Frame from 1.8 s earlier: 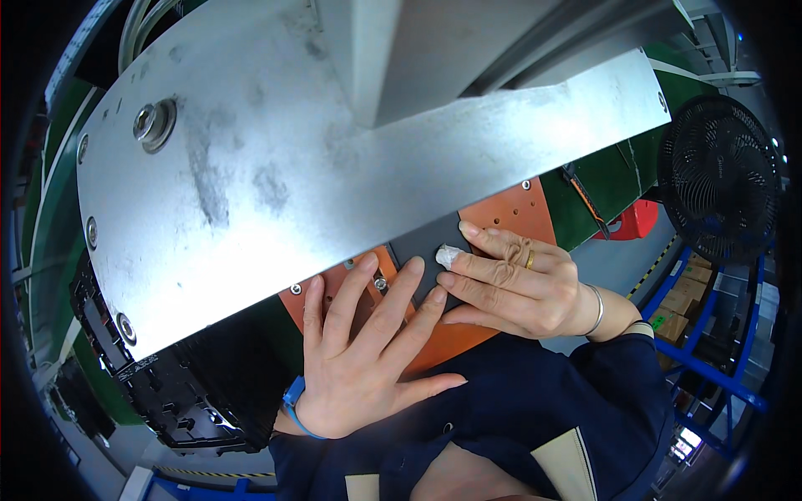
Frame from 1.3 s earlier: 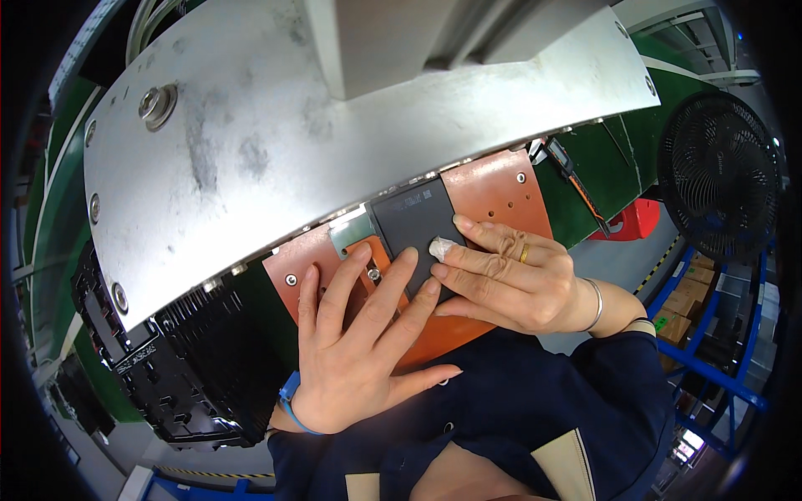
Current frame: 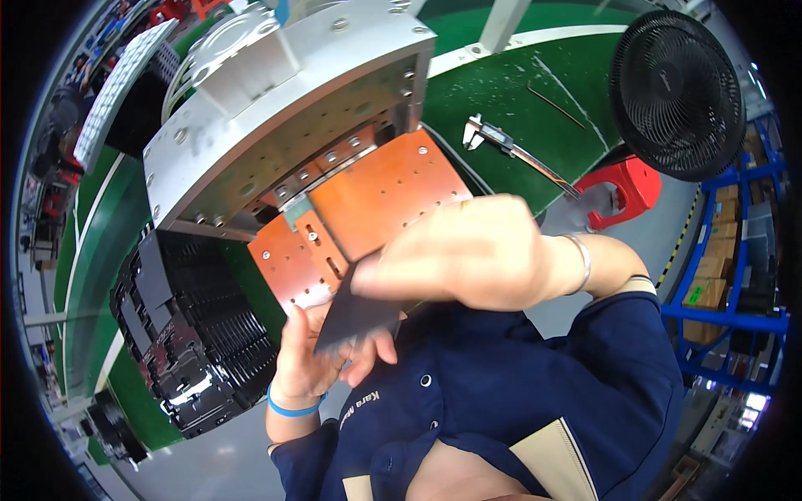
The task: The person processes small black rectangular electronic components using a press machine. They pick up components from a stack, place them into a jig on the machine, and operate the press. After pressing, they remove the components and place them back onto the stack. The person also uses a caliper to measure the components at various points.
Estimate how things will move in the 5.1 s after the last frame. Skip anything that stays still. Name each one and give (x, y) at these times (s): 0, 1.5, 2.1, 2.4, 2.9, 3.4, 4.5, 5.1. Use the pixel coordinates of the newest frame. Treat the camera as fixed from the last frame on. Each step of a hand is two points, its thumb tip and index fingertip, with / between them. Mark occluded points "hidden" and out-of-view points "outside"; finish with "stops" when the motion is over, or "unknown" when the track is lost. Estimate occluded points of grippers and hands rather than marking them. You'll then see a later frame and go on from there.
black rectangular battery cell: (357, 309) (271, 275) (269, 274) (268, 275) (278, 272) (269, 290) (263, 278) (226, 377)
digital caliper: (511, 149) (380, 193) (380, 192) (378, 192) (389, 155) (344, 185) (363, 214) (513, 129)
left hand: (275, 298)/(377, 311) (270, 257)/(274, 245) (271, 257)/(274, 241) (271, 257)/(274, 242) (274, 256)/(286, 235) (268, 273)/(264, 251) (261, 259)/(267, 242) (233, 361)/(213, 356)
right hand: (407, 285)/(376, 270) (397, 215)/(378, 164) (401, 201)/(376, 161) (399, 200)/(374, 161) (402, 246)/(388, 196) (358, 261)/(371, 251) (384, 228)/(357, 179) (530, 152)/(544, 100)

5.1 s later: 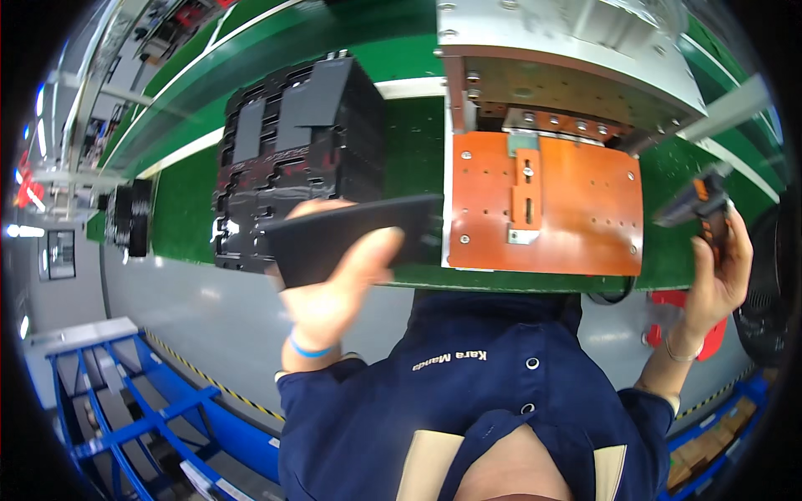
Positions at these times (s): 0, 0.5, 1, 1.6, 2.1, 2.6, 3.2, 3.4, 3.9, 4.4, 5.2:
black rectangular battery cell: (351, 238) (234, 220) stops
black rectangular battery cell: (317, 95) (317, 95) (317, 95) (322, 104) (498, 207) (562, 200) (562, 207) (560, 206) (561, 204) (559, 194) (554, 186)
digital caliper: (708, 210) (676, 219) hidden hidden (671, 228) stops
left hand: (377, 227)/(354, 208) (257, 239)/(234, 206) (253, 235)/(243, 201) (248, 239)/(244, 209) (238, 281)/(213, 247) (533, 297)/(554, 224) (532, 312)/(545, 243) (532, 314)/(544, 244) (532, 314)/(544, 242) (532, 302)/(543, 220) (540, 303)/(544, 223)
right hand: (694, 233)/(724, 206) (673, 225)/(682, 219) (645, 177)/(654, 158) (339, 102)/(314, 92) (531, 223)/(498, 192) (581, 198)/(573, 177) (575, 181)/(572, 162) (576, 190)/(575, 174) (571, 192)/(555, 163) (559, 257)/(568, 217) (558, 251)/(567, 212)

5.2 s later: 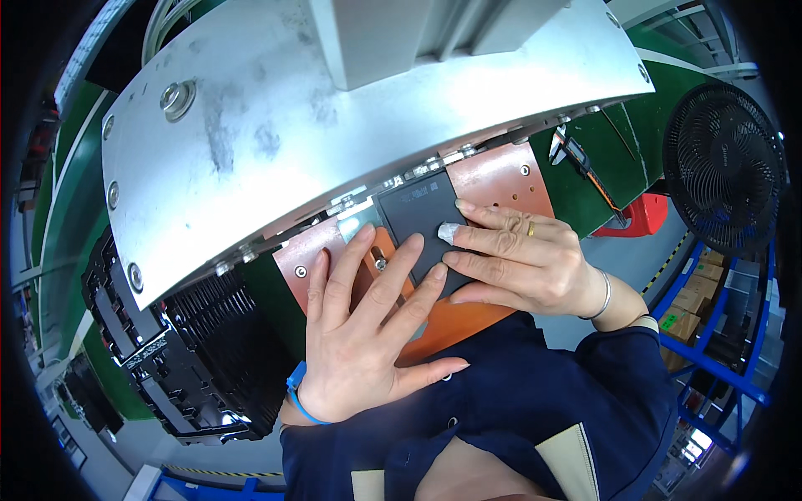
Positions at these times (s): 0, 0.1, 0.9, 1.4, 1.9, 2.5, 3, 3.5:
black rectangular battery cell: (427, 234) (428, 233) (428, 234) (428, 233) (428, 232) (435, 234) (435, 384) (304, 304)
left hand: (463, 364)/(432, 276) (464, 365)/(430, 277) (462, 359)/(429, 278) (460, 357)/(431, 276) (452, 346)/(431, 272) (431, 336)/(430, 282) (349, 354)/(429, 338) (311, 300)/(306, 270)
right hand: (462, 295)/(456, 255) (464, 296)/(455, 256) (464, 297)/(455, 257) (464, 296)/(456, 256) (462, 291)/(456, 252) (459, 222)/(456, 166) (488, 389)/(491, 394) (586, 176)/(590, 155)

